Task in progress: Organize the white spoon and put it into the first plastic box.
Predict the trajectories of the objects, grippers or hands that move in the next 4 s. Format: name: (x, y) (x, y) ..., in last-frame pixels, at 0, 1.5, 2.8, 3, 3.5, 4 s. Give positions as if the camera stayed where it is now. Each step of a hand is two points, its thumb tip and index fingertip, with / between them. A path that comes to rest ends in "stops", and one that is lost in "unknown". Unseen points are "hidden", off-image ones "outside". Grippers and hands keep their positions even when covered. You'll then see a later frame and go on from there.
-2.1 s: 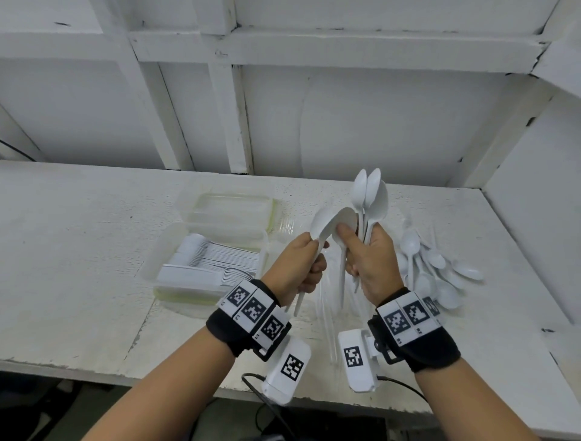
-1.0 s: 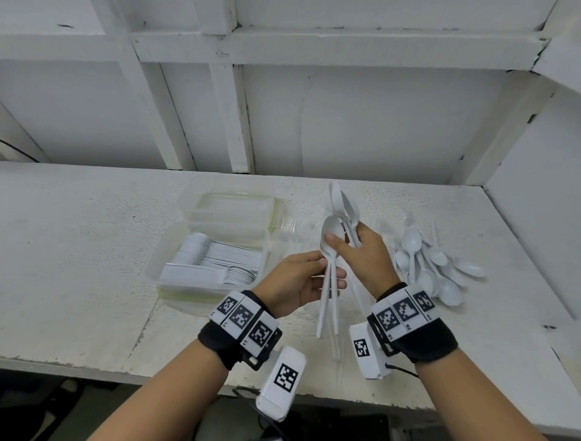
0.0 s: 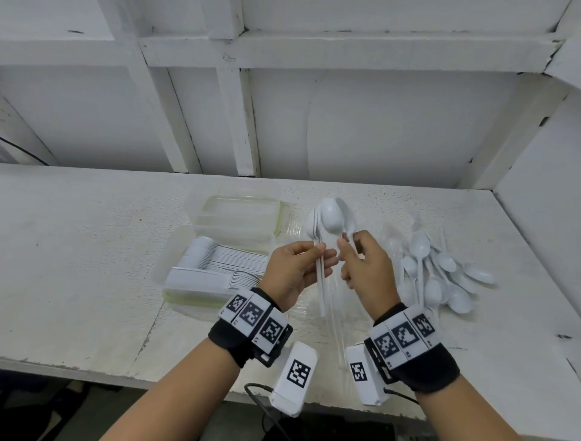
bunch of white plastic spoons: (329, 241) (309, 260) (263, 262) (243, 264) (207, 244) (198, 263)
left hand: (325, 245)/(328, 249) (317, 252)/(312, 259) (260, 266)/(262, 282) (247, 265)/(249, 279) (168, 234)/(167, 228) (169, 244)/(171, 235)
right hand: (341, 237)/(345, 250) (322, 242)/(314, 235) (270, 269)/(269, 255) (256, 265)/(251, 253) (229, 248)/(229, 238) (219, 264)/(217, 258)

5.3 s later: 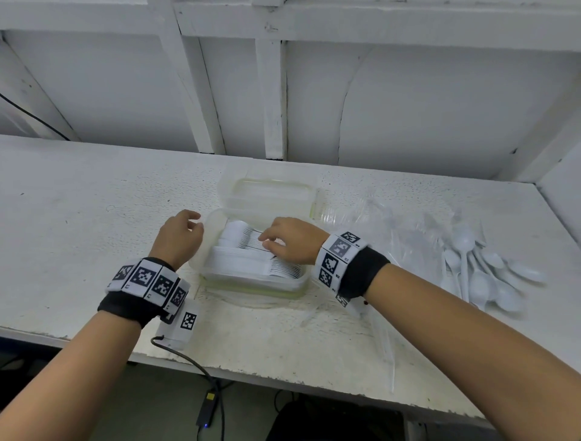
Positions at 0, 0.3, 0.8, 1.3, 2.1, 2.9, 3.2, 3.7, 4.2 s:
bunch of white plastic spoons: (479, 280) (479, 280) (479, 280) (475, 287) (502, 272) (443, 227) (481, 269) (491, 264) (493, 254)
left hand: (199, 222)/(199, 214) (292, 200)/(295, 192) (444, 289)/(447, 282) (430, 282)/(423, 277) (466, 275)/(458, 275) (429, 236)/(431, 237) (462, 280)/(453, 282) (459, 280)/(450, 272) (431, 249)/(411, 238)
right hand: (264, 240)/(260, 238) (345, 221)/(334, 217) (481, 286)/(475, 276) (471, 288)/(473, 269) (515, 273)/(502, 275) (472, 255)/(486, 273) (492, 269)/(501, 270) (497, 251)/(495, 259) (474, 256)/(480, 260)

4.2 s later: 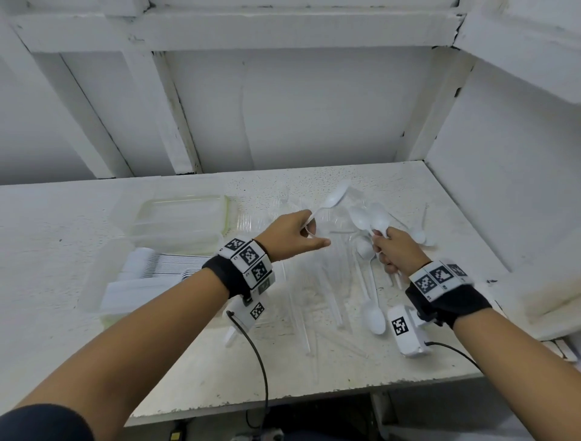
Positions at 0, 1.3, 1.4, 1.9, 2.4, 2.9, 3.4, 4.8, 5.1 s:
bunch of white plastic spoons: (381, 232) (422, 228) (425, 230) (438, 221) (413, 225) (409, 220) (337, 214) (274, 238) (270, 240)
left hand: (330, 239)/(312, 232) (366, 270)/(362, 272) (363, 287)/(377, 281) (376, 229)/(371, 243) (368, 263)/(363, 270) (353, 245)/(349, 245) (310, 227)/(318, 248) (281, 235)/(289, 236) (281, 237)/(291, 239)
right hand: (373, 236)/(376, 239) (414, 231)/(403, 235) (416, 235)/(404, 238) (426, 227)/(417, 233) (405, 231)/(393, 236) (391, 223)/(384, 231) (326, 212)/(334, 217) (293, 223)/(286, 222) (285, 229)/(281, 231)

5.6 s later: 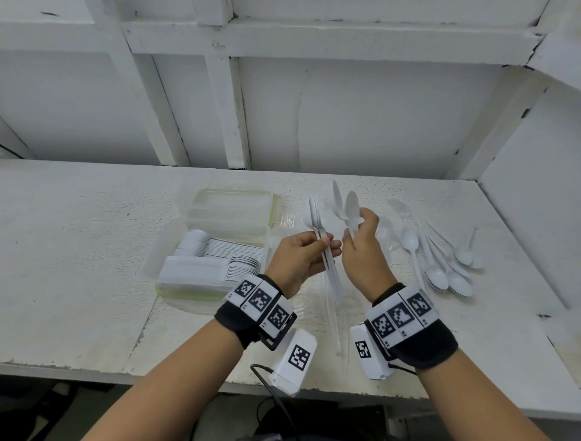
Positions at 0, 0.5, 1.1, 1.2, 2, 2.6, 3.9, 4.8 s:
bunch of white plastic spoons: (325, 241) (326, 240) (320, 246) (319, 246) (307, 249) (262, 269) (203, 255) (219, 253)
left hand: (329, 238)/(336, 240) (330, 243)/(336, 250) (324, 238)/(332, 241) (322, 237)/(331, 241) (317, 248)/(324, 260) (271, 265)/(271, 252) (157, 237)/(164, 233) (219, 195)/(228, 194)
right hand: (346, 229)/(353, 204) (336, 228)/(319, 225) (351, 213)/(351, 206) (352, 215)/(355, 214) (327, 226)/(336, 214) (271, 266)/(275, 261) (229, 249)/(238, 257) (292, 223)/(285, 220)

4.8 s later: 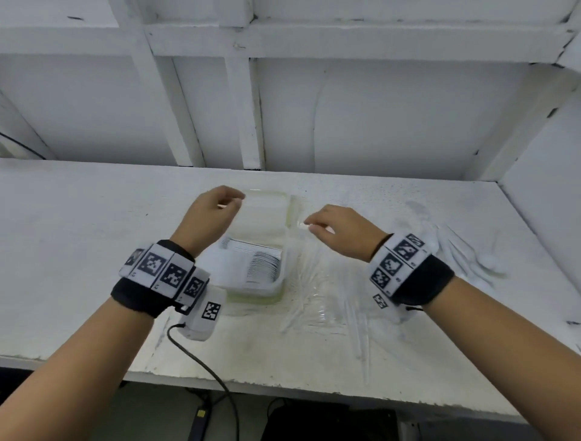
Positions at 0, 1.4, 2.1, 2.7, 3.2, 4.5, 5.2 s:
few white plastic spoons: (433, 255) (433, 255) (453, 246) (468, 266) (461, 273) (372, 203) (456, 310)
bunch of white plastic spoons: (461, 257) (461, 257) (486, 254) (496, 258) (493, 273) (432, 266) (480, 243)
left hand: (241, 197)/(249, 196) (413, 250)/(409, 253) (443, 260)/(437, 264) (446, 281)/(450, 270) (451, 287)/(454, 273) (377, 202)/(377, 204) (438, 299)/(444, 292)
right hand: (312, 225)/(305, 221) (449, 262)/(440, 259) (494, 252)/(484, 259) (504, 275)/(489, 269) (493, 280)/(489, 280) (434, 266)/(429, 263) (476, 249)/(466, 259)

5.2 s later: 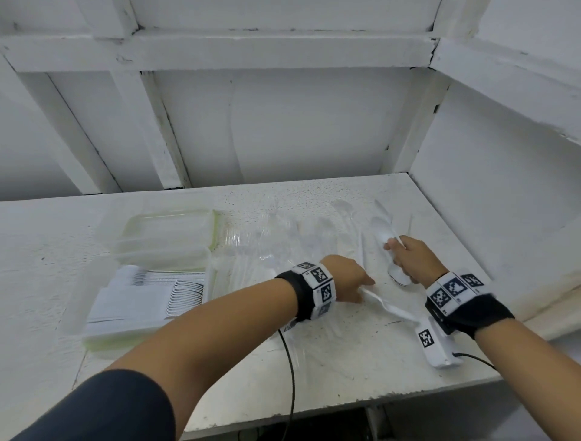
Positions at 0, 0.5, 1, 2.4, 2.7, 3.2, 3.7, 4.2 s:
few white plastic spoons: (379, 301) (365, 276) (244, 203) (234, 223) (243, 233) (250, 241) (260, 258) (253, 267)
bunch of white plastic spoons: (390, 235) (380, 231) (339, 275) (278, 236) (293, 229) (312, 212) (301, 218) (289, 228)
left hand: (364, 293)/(370, 284) (360, 275)/(349, 268) (263, 195)/(261, 209) (255, 222)/(259, 241) (231, 215)/(259, 243) (250, 240)/(246, 242) (264, 250)/(263, 246) (249, 236)/(266, 250)
right hand: (390, 239)/(384, 250) (376, 243)/(377, 254) (356, 284)/(350, 280) (270, 248)/(279, 243) (282, 233)/(285, 240) (298, 212)/(293, 221) (288, 222)/(288, 233) (273, 231)/(273, 240)

